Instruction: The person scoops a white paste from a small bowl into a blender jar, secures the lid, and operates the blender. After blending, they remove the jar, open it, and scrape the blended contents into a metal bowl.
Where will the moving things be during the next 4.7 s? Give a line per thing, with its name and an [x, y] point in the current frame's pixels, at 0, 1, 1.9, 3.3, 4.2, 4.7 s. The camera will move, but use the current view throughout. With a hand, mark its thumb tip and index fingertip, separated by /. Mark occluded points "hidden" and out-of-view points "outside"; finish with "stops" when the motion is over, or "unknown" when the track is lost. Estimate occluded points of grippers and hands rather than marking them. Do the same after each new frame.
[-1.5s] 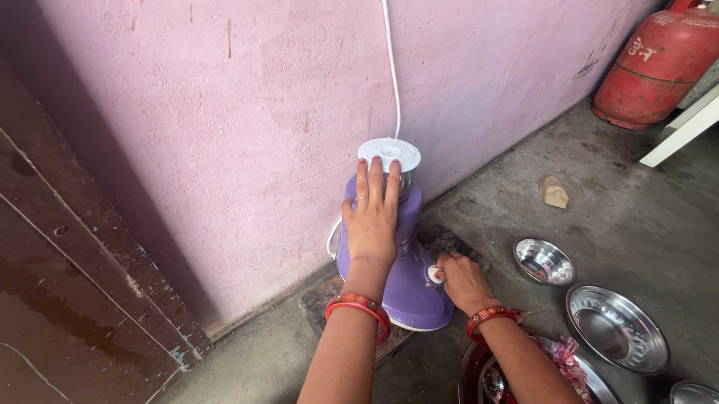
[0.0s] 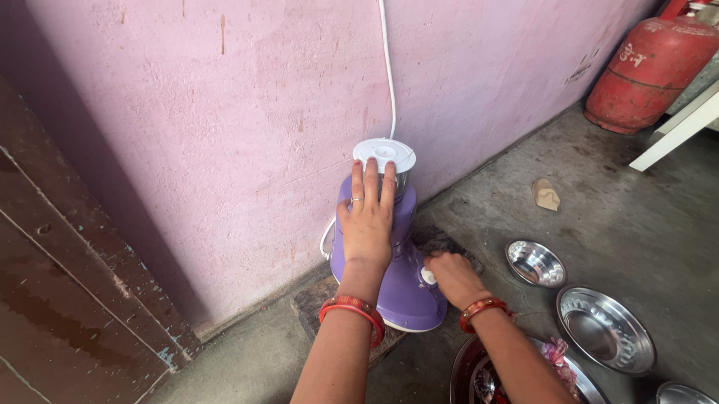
left hand: [376, 228]/[389, 163] [375, 225]/[387, 163] [375, 231]/[392, 165] [379, 234]/[393, 166] [397, 229]/[375, 141] [371, 192]/[382, 126]

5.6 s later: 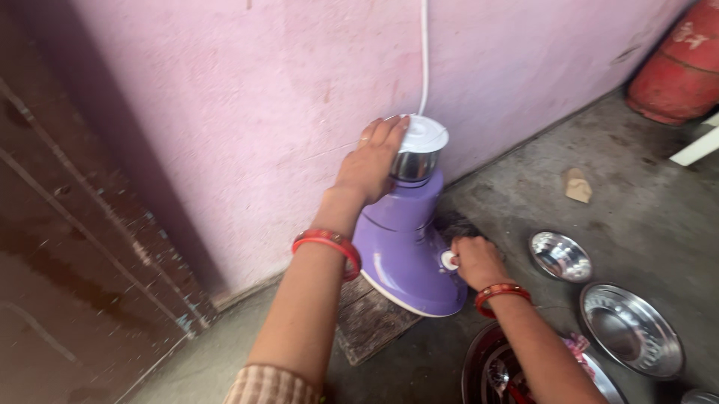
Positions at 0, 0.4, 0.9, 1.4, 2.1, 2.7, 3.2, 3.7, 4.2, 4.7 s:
left hand: [385, 185]/[404, 120] [387, 166]/[415, 124] [386, 164]/[417, 128] [393, 166]/[419, 126] [431, 154]/[419, 129] [431, 152]/[399, 104] [431, 152]/[400, 108] [431, 152]/[408, 117] [430, 152]/[410, 122] [430, 153]/[416, 127]
right hand: [453, 260]/[456, 253] [459, 261]/[459, 254] [471, 263]/[457, 255] [468, 262]/[456, 255] [459, 263]/[454, 257] [461, 262]/[461, 258] [458, 263]/[461, 257] [459, 264]/[462, 257] [464, 265]/[461, 257] [472, 263]/[459, 256]

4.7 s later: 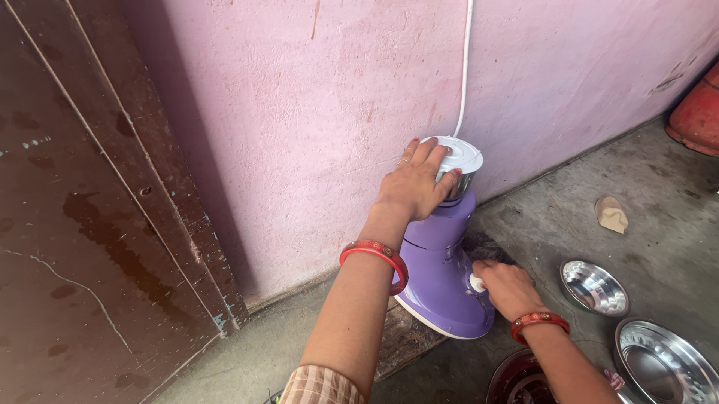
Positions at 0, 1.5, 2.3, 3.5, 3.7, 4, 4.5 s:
right hand: [492, 281]/[479, 273] [479, 282]/[479, 279] [483, 281]/[479, 278] [485, 290]/[474, 274] [478, 243]/[476, 230] [434, 203]/[471, 178] [427, 191]/[473, 168]

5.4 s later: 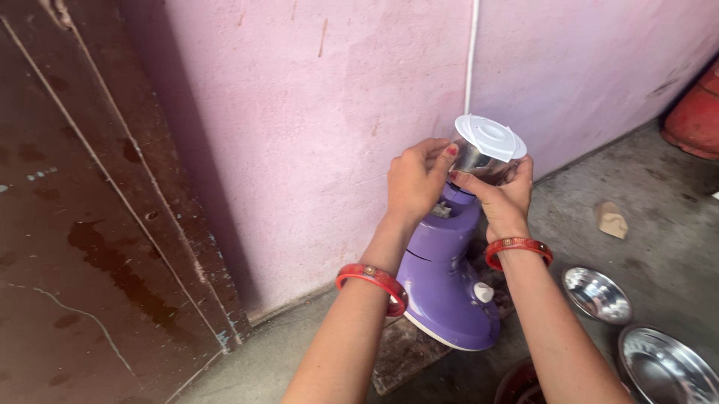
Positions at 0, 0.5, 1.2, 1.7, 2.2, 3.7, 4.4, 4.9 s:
steel blender jar: [480, 162] [564, 222] [715, 359] outside outside outside outside outside
white blender jar lid: [490, 137] [581, 194] outside outside outside outside outside outside
left hand: [451, 150]/[447, 146] [512, 219]/[560, 164] [679, 363]/outside outside outside outside outside outside
right hand: [457, 175]/[498, 148] [522, 226]/[576, 189] [633, 352]/outside outside outside outside outside outside

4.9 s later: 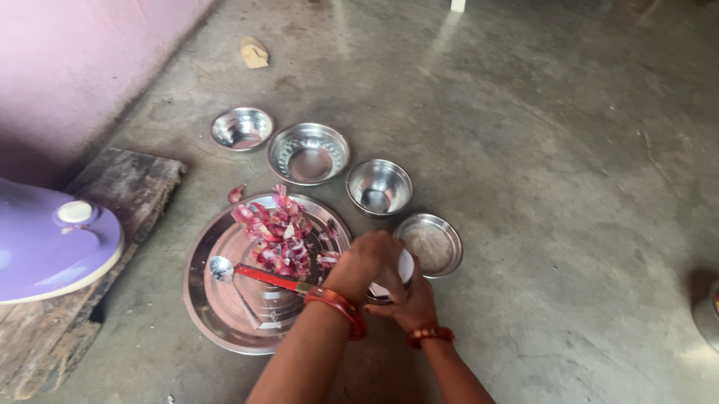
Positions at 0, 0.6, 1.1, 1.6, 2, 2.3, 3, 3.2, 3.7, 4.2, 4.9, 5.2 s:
steel blender jar: [385, 284] [369, 277] stops
white blender jar lid: [390, 269] [372, 228] [357, 230] [205, 232] [137, 247] [128, 256] [201, 252] [275, 243] [374, 238] [413, 243] [453, 257] [456, 260]
steel spoon: [235, 287] [235, 287] [235, 287] [229, 282] [224, 277] [220, 274] [300, 216] [376, 196] [440, 247] [450, 274] [500, 263] [483, 271]
left hand: [392, 299]/[392, 259] [369, 215]/[383, 217] [323, 196]/[375, 199] [144, 213]/[221, 187] [73, 247]/[136, 214] [64, 254]/[133, 222] [147, 241]/[202, 217] [229, 222]/[289, 208] [338, 216]/[378, 205] [383, 220]/[420, 215] [422, 225]/[460, 236] [431, 232]/[459, 228]
right hand: [364, 307]/[398, 250] [427, 305]/[442, 261] [436, 287]/[437, 267] [334, 222]/[337, 206] [241, 257]/[251, 242] [221, 289]/[236, 276] [306, 220]/[317, 213] [378, 204]/[387, 203] [444, 256]/[442, 255] [456, 282]/[455, 281] [508, 288]/[501, 261] [492, 283]/[490, 280]

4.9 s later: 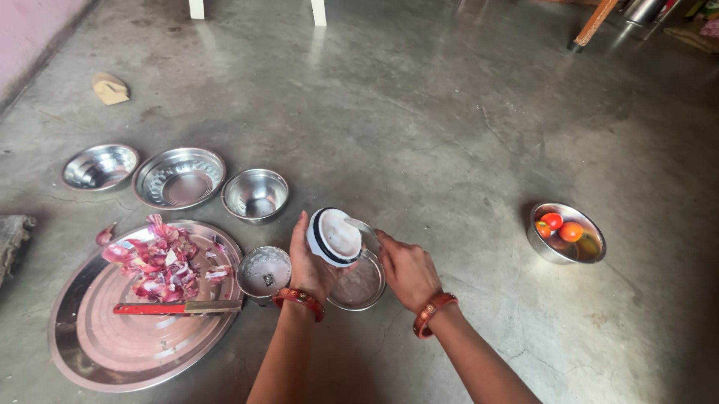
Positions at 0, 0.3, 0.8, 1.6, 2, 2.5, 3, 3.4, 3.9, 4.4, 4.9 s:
white blender jar lid: [336, 237] [340, 239] [334, 234] [350, 230] [350, 233] [358, 230] [349, 233] [351, 232] [350, 227] [348, 232] [353, 237]
steel spoon: [371, 231] [359, 243] [333, 230] [344, 228] [358, 220] [357, 242] [370, 219] [370, 229] [347, 225] [349, 237] [357, 233]
left hand: [301, 215]/[339, 217] [311, 219]/[338, 211] [309, 214]/[340, 214] [330, 219]/[344, 217] [339, 225]/[343, 217] [353, 232]/[350, 220] [337, 229]/[339, 215] [338, 226]/[339, 213] [332, 224]/[338, 210] [339, 227]/[343, 211] [342, 235]/[351, 217]
right hand: [382, 250]/[374, 229] [370, 250]/[370, 248] [370, 246]/[347, 221] [373, 245]/[356, 228] [384, 239]/[372, 226] [391, 254]/[373, 245] [398, 235]/[391, 225] [401, 247]/[391, 238] [376, 239]/[366, 228] [395, 248]/[366, 237] [402, 246]/[377, 236]

